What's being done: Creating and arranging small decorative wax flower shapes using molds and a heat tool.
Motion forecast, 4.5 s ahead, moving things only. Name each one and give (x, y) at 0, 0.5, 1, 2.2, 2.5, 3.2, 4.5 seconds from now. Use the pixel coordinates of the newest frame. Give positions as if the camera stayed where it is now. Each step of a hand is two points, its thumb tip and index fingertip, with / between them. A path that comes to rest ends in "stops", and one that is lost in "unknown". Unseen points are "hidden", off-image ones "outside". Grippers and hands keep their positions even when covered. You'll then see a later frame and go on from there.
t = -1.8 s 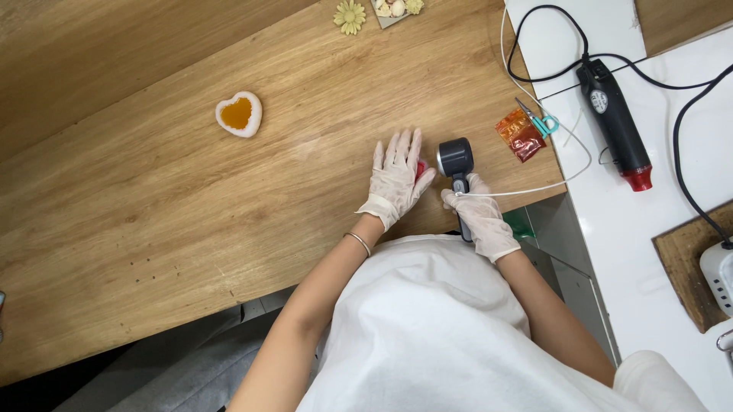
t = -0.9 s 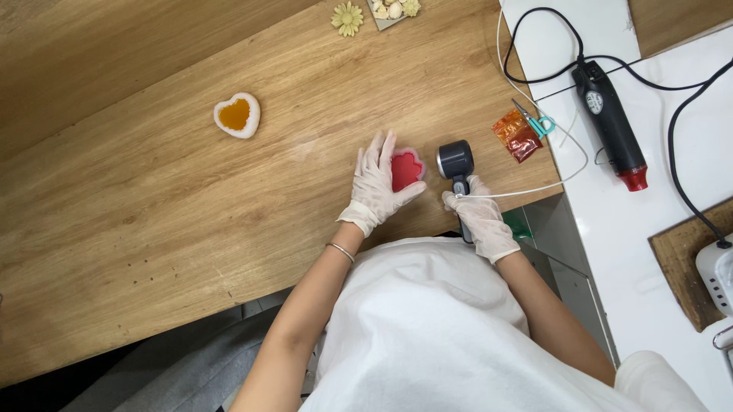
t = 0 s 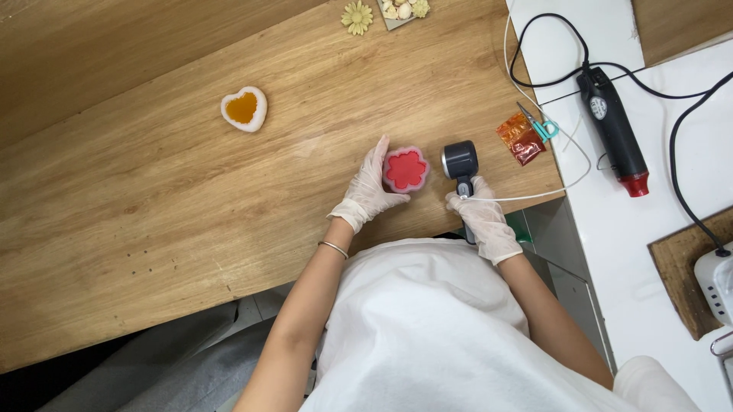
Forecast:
dark handheld fan with white cable: (463, 177) (464, 178) (456, 175) (465, 172) (470, 176) (472, 174) (587, 160)
left hand: (408, 202)/(384, 135) (406, 201)/(382, 136) (410, 204)/(382, 136) (393, 150)/(395, 146) (331, 155)/(307, 128) (350, 204)/(344, 187) (397, 207)/(364, 158)
right hand: (449, 197)/(457, 187) (449, 198)/(456, 187) (449, 193)/(463, 177) (457, 190)/(471, 178) (456, 199)/(472, 189) (460, 193)/(474, 185) (580, 181)/(602, 167)

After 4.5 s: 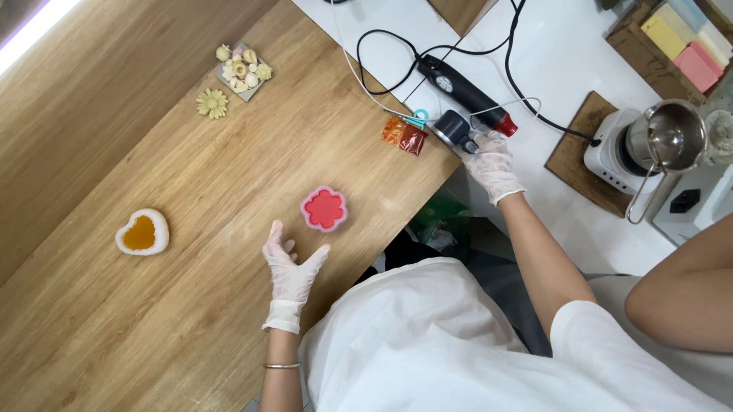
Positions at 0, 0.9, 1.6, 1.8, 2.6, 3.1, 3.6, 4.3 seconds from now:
flower-shaped mold with red wax: (324, 208) (324, 208) (324, 208) (324, 208) (324, 208) (317, 210) (308, 171) (264, 42)
dark handheld fan with white cable: (458, 134) (499, 90) (467, 113) stops
left hand: (327, 250)/(276, 223) (299, 257)/(296, 256) (108, 282)/(136, 270) (113, 269)/(136, 259) (146, 258)/(164, 244) (221, 350)/(212, 345) (276, 344)/(233, 346) (313, 371)/(271, 382)
right hand: (461, 153)/(470, 135) (524, 114)/(524, 113) (189, 216)/(202, 214) (165, 205)/(186, 212) (181, 199)/(182, 208) (316, 241)/(313, 163) (309, 189)/(296, 137) (265, 73)/outside

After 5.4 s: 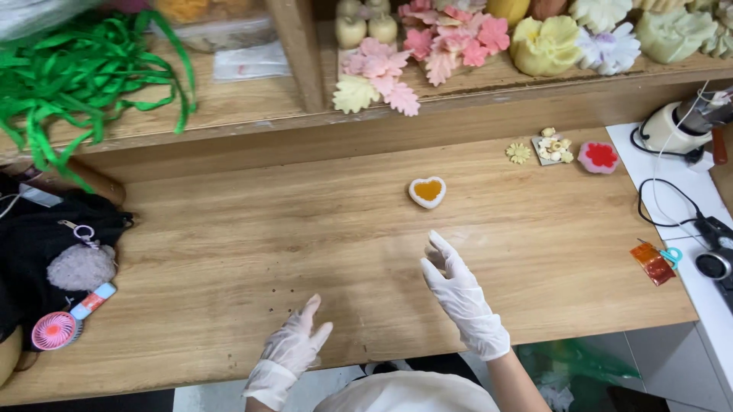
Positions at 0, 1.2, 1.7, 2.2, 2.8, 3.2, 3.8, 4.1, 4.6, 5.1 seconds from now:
left hand: (332, 326)/(317, 297) (367, 307)/(366, 304) (260, 313)/(257, 307) (90, 340)/(88, 332) (157, 313)/(147, 292) (248, 264)/(240, 230) (461, 234)/(463, 169) (490, 218)/(508, 156) (516, 179)/(506, 82) outside
right hand: (425, 264)/(433, 235) (406, 296)/(395, 316) (384, 275)/(380, 287) (261, 289)/(259, 306) (262, 301)/(256, 316) (384, 250)/(374, 240) (670, 211)/(641, 187) (685, 239)/(645, 212) outside/(653, 129) outside

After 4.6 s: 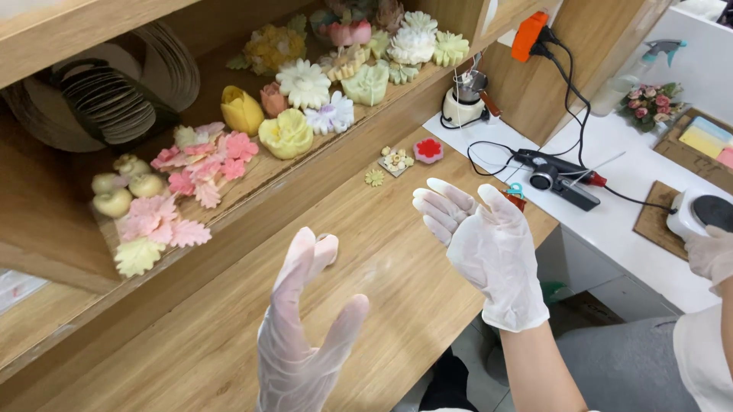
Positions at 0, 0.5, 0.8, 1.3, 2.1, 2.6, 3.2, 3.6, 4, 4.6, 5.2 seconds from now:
white wax rose: (411, 46) (411, 46) (411, 46) (411, 46) (463, 62) (516, 143) (550, 174) (524, 200) (507, 217) (486, 238) (484, 240)
left hand: (364, 301)/(310, 246) (505, 126)/(487, 82) (513, 75)/(478, 8) (498, 71)/(465, 17) (483, 77)/(475, 50) (574, 207)/(557, 161) (566, 199)/(545, 148) (600, 159)/(598, 122) (618, 160)/(611, 126) (453, 302)/(438, 293) (451, 299)/(435, 291)
right hand: (489, 189)/(439, 189) (560, 99)/(498, 99) (556, 91)/(501, 98) (557, 107)/(504, 114) (502, 216)/(468, 230) (516, 207)/(484, 217) (555, 170)/(524, 179) (535, 191)/(503, 190) (532, 222)/(508, 218) (492, 220)/(474, 230) (488, 223)/(479, 232)

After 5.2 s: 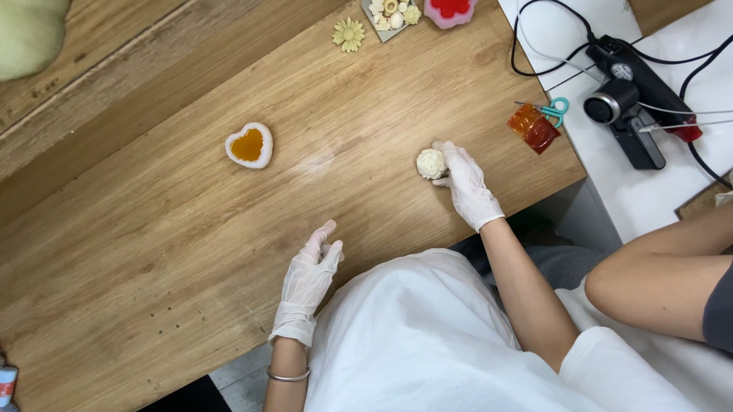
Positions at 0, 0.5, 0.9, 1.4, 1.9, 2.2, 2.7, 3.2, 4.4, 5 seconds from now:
yellow-green wax daisy: outside outside outside outside outside outside outside outside outside (498, 35)
left hand: (340, 245)/(332, 222) (340, 248)/(333, 228) (342, 250)/(333, 228) (362, 240)/(355, 222) (455, 260)/(443, 259) (459, 275)/(437, 275) (406, 227)/(400, 209) (436, 240)/(433, 234) unknown
right hand: (443, 143)/(434, 147) (457, 141)/(441, 148) (471, 146)/(455, 151) (473, 148)/(459, 146) (408, 166)/(401, 132) (413, 163)/(392, 138) (405, 165)/(385, 133) (413, 226)/(386, 178) (557, 5)/outside (603, 76)/(502, 2)

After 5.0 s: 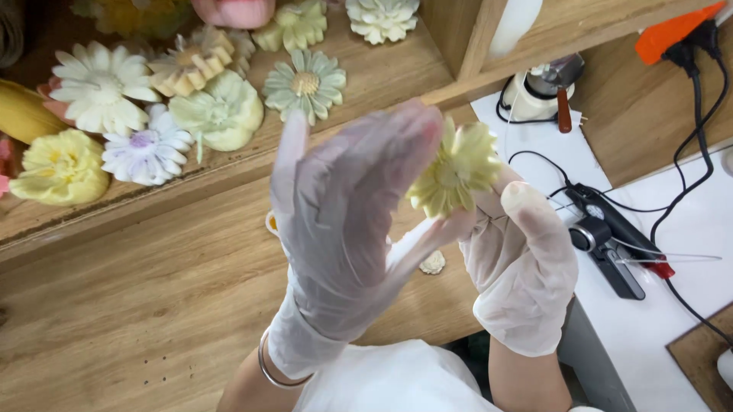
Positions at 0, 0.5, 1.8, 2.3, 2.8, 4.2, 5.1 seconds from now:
yellow-green wax daisy: (455, 169) (453, 240) (454, 252) stops
pale layered wax dahlia: (383, 15) (383, 15) (383, 15) (383, 15) outside (394, 259) (392, 256)
left hand: (476, 216)/(432, 121) (467, 279)/(441, 205) (368, 276)/(359, 246) (377, 176)/(336, 127) (428, 26)/outside (402, 268)/(384, 238) (377, 297)/(359, 261)
right hand: (520, 196)/(469, 151) (494, 233)/(467, 210) (477, 246)/(474, 243) (453, 215)/(441, 206) (419, 223)/(404, 213) (519, 241)/(501, 238) (451, 261)/(435, 259)

